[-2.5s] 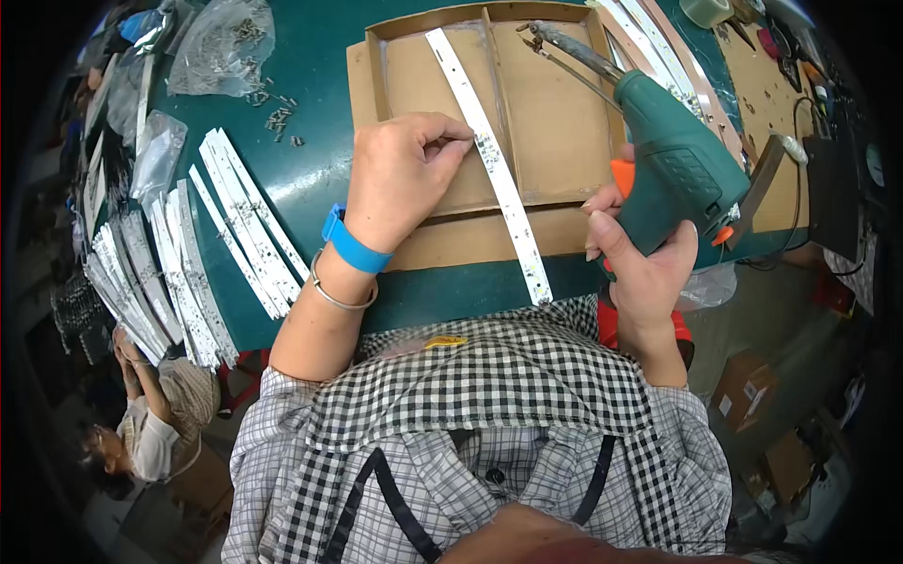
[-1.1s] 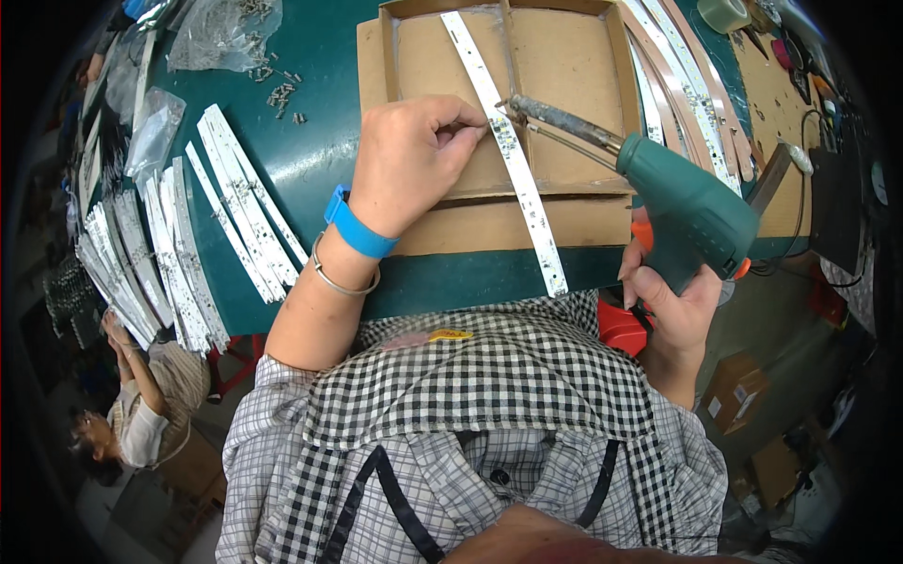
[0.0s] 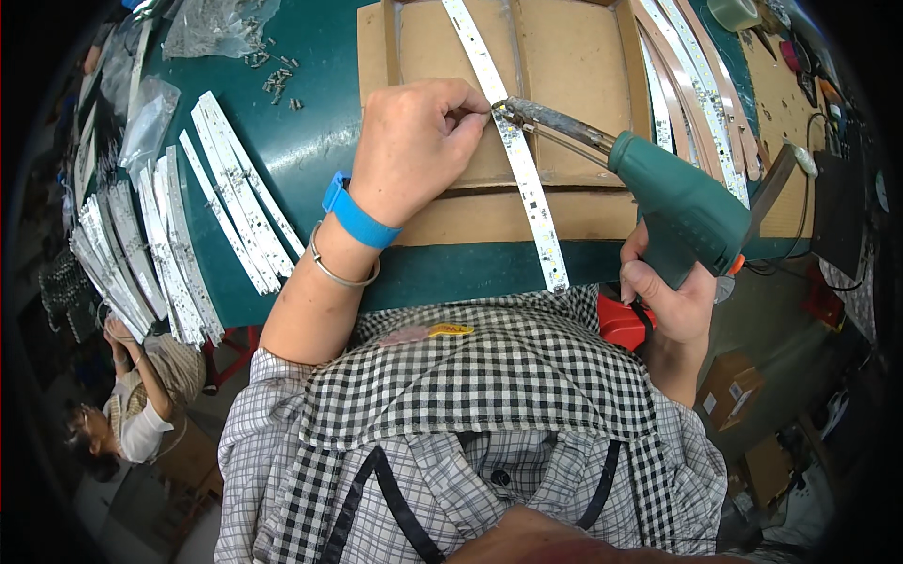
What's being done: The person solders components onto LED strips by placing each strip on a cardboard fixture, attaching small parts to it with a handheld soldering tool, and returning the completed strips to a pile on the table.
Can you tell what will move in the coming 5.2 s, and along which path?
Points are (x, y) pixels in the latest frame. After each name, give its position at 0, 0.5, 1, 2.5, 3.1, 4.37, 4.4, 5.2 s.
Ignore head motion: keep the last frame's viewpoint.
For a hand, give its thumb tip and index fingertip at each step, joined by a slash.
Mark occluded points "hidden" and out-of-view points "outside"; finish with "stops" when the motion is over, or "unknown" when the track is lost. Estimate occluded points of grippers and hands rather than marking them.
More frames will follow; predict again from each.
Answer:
green soldering gun: (674, 202) (676, 200) (730, 190) (751, 195) (775, 211) (625, 161) (632, 159) (670, 149)
white LED strip: (514, 138) (514, 138) (514, 138) (259, 186) (258, 174) stops
white LED strip: hidden hidden hidden (663, 139) (604, 131) (471, 140) stops
small electronic component: hidden hidden hidden hidden hidden (516, 206) (521, 203) (457, 116)
left hand: (480, 113)/(483, 100) (482, 112)/(484, 101) (484, 112)/(483, 99) (277, 253)/(289, 239) (270, 222)/(258, 175) (505, 217)/(505, 117) (502, 215)/(507, 129) (448, 122)/(447, 108)
right hand: (626, 267)/(641, 207) (622, 266)/(642, 207) (686, 261)/(688, 182) (684, 208)/(726, 178) (647, 249)/(713, 178) (528, 205)/(552, 170) (533, 203)/(556, 172) (567, 195)/(616, 131)

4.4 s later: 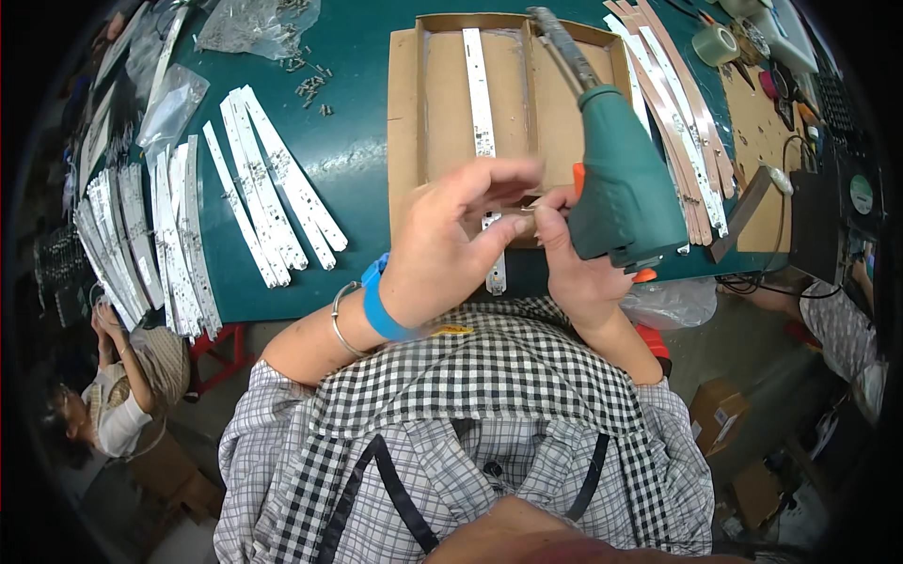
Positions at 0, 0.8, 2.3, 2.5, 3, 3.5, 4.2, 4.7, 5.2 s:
green soldering gun: (621, 173) (652, 165) (653, 190) (652, 201) (641, 208) (645, 199) (686, 196) (715, 194) (730, 226)
white LED strip: (485, 152) (485, 152) (485, 152) (485, 152) (485, 152) (485, 152) (485, 152) (485, 152) (388, 166)
small electronic component: (528, 209) (473, 135) (475, 136) (475, 136) (476, 137) (477, 135) (481, 135) hidden hidden
left hand: (511, 219)/(521, 143) (465, 140)/(465, 128) (460, 138)/(470, 126) (460, 139)/(468, 126) (461, 142)/(470, 127) (461, 141)/(471, 127) (468, 140)/(475, 126) (470, 198)/(506, 184) (421, 281)/(439, 257)
right hand: (537, 211)/(558, 184) (566, 205)/(608, 151) (591, 244)/(615, 200) (603, 264)/(623, 209) (594, 273)/(606, 228) (600, 262)/(613, 233) (641, 257)/(647, 196) (672, 258)/(666, 195) (682, 276)/(689, 212)

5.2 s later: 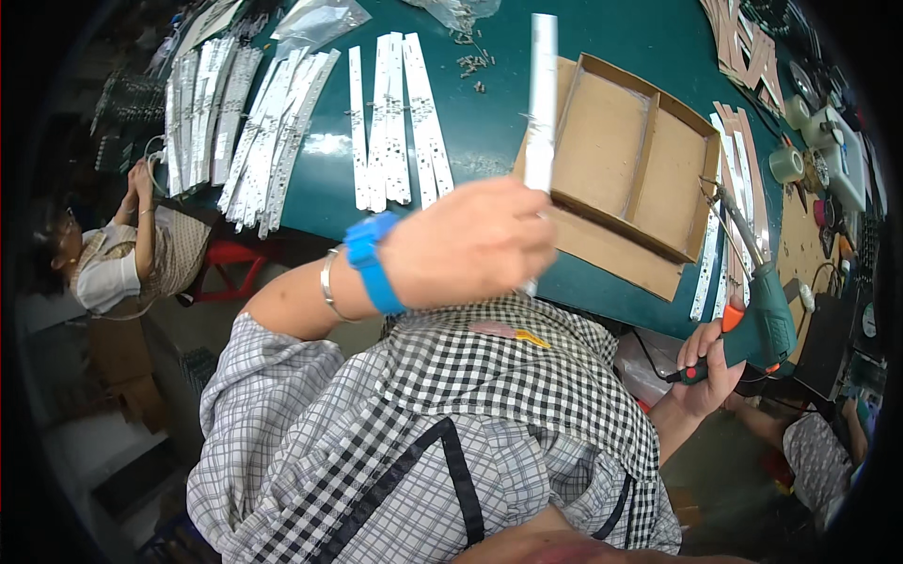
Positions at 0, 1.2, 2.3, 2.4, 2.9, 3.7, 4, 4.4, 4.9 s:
green soldering gun: (768, 307) hidden (789, 258) (776, 252) (712, 214) (738, 256) (703, 205) (721, 213) (752, 181)
white LED strip: (539, 152) (193, 293) hidden hidden hidden hidden hidden hidden hidden
white LED strip: hidden hidden (722, 223) (722, 223) (702, 224) (661, 227) (628, 195) (624, 181) (624, 181)
small electronic component: hidden hidden hidden hidden hidden hidden (477, 90) (479, 102) (587, 120)
left hand: (518, 263)/(543, 248) outside (549, 204)/(554, 199) (554, 207)/(557, 202) (559, 198)/(568, 190) (418, 158)/(415, 148) (432, 131)/(429, 124) (472, 104)/(475, 94) (579, 121)/(583, 122)
right hand: (721, 339)/(737, 291) (698, 340)/(701, 331) (761, 277)/(797, 271) (746, 270)/(784, 262) (704, 254)/(734, 232) (653, 273)/(701, 236) (632, 234)/(670, 200) (664, 237)/(693, 214) (697, 209)/(714, 184)

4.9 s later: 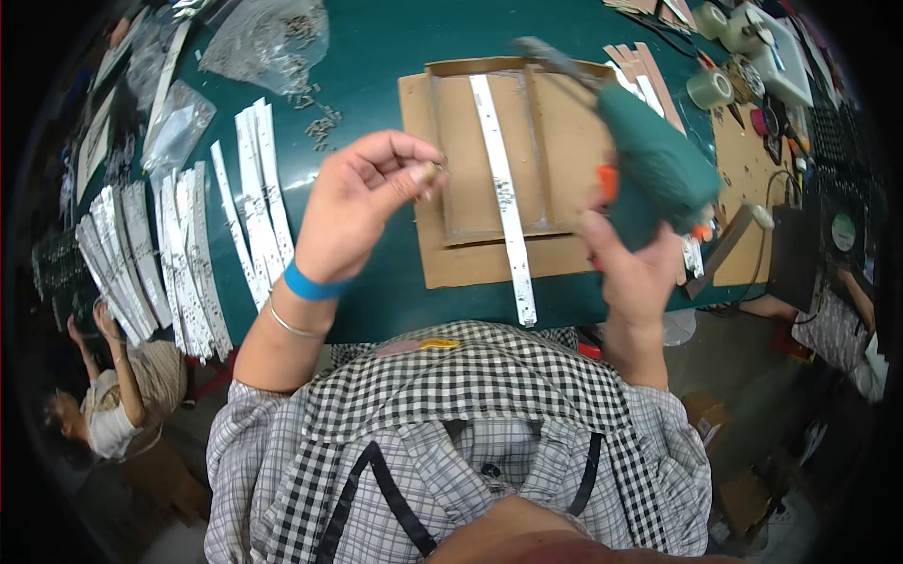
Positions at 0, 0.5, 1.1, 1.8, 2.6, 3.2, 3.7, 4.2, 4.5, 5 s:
green soldering gun: (653, 158) (594, 150) (613, 170) (638, 186) (641, 193) (669, 226) (652, 246) (646, 247) (646, 248) (696, 238)
small electronic component: (435, 171) (519, 205) (499, 205) (491, 182) stops
left hand: (430, 168)/(437, 162) (506, 209)/(516, 187) (489, 208)/(496, 196) (479, 185)/(485, 182) (474, 185)/(486, 180) (483, 189)/(490, 188) (479, 190)/(485, 191) (480, 188)/(485, 191) (482, 190)/(485, 191) (478, 193)/(489, 174)
right hand: (588, 215)/(606, 174) (528, 208)/(534, 190) (549, 216)/(558, 198) (574, 229)/(599, 179) (585, 240)/(603, 191) (626, 272)/(638, 224) (611, 301)/(623, 252) (606, 301)/(616, 261) (603, 308)/(612, 267) (651, 294)/(662, 232)

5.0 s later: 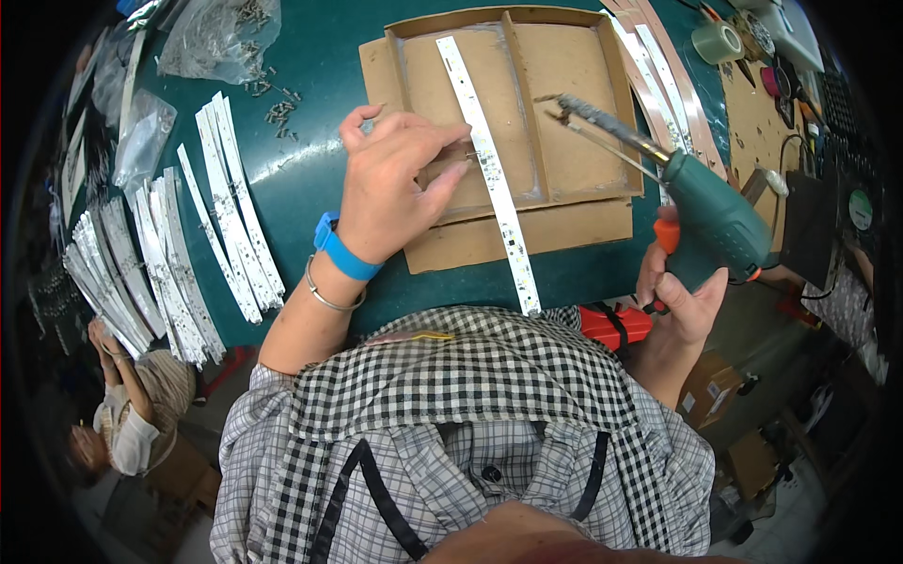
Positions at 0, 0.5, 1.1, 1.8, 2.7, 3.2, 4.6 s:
green soldering gun: (711, 211) (756, 201) (704, 154) (733, 177) (654, 160) (523, 196) (594, 154)
white LED strip: (492, 173) (489, 168) (249, 204) (242, 202) hidden hidden hidden
white LED strip with copper back: hidden (660, 160) (660, 160) (614, 147) (496, 167) (480, 143) (493, 168)
small electronic component: hidden hidden hidden hidden (303, 134) (390, 176) (503, 215)
left hand: (459, 163)/(469, 141) (498, 259)/(522, 243) (288, 269)/(298, 251) (256, 259)/(267, 248) (297, 135)/(295, 126) (380, 179)/(374, 171) (492, 219)/(489, 209)
right hand: (661, 275)/(672, 202) (696, 217)/(735, 195) (695, 185)/(725, 157) (633, 222)/(683, 168) (570, 200)/(598, 182) (500, 252)/(538, 183) (508, 222)/(538, 154)

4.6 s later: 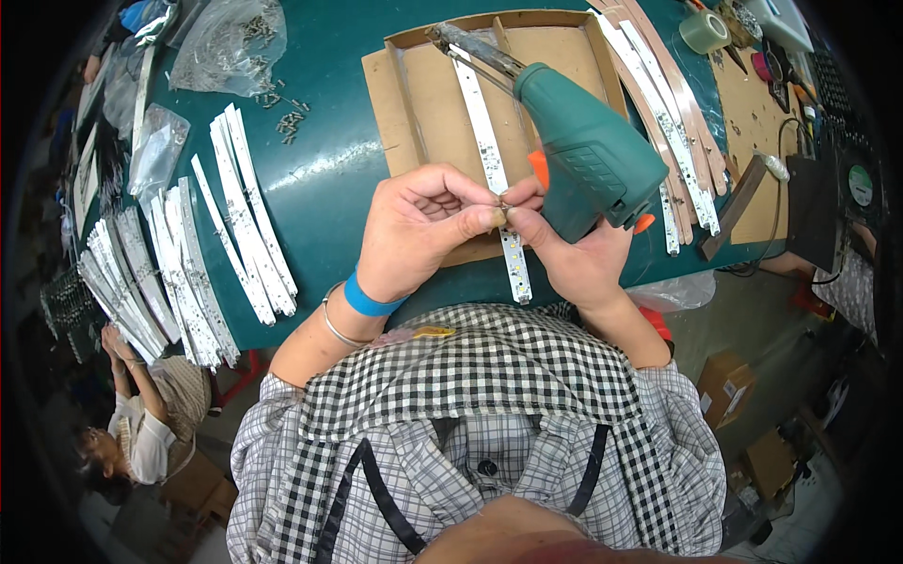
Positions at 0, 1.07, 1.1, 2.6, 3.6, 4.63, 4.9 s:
green soldering gun: (587, 147) (575, 152) (576, 152) (640, 162) (654, 210) (685, 203) (750, 212)
small electronic component: (504, 210) (506, 205) (506, 205) (474, 147) stops
left hand: (493, 214)/(490, 204) (499, 213)/(496, 192) (500, 213)/(497, 192) (461, 155)/(469, 141) (470, 155)/(474, 149) (469, 154)/(471, 148) (454, 157)/(462, 132)
right hand: (509, 216)/(535, 150) (518, 204)/(525, 182) (517, 204)/(525, 183) (571, 208)/(588, 178) (616, 269)/(632, 209) (637, 271)/(649, 205) (691, 265)/(701, 190)

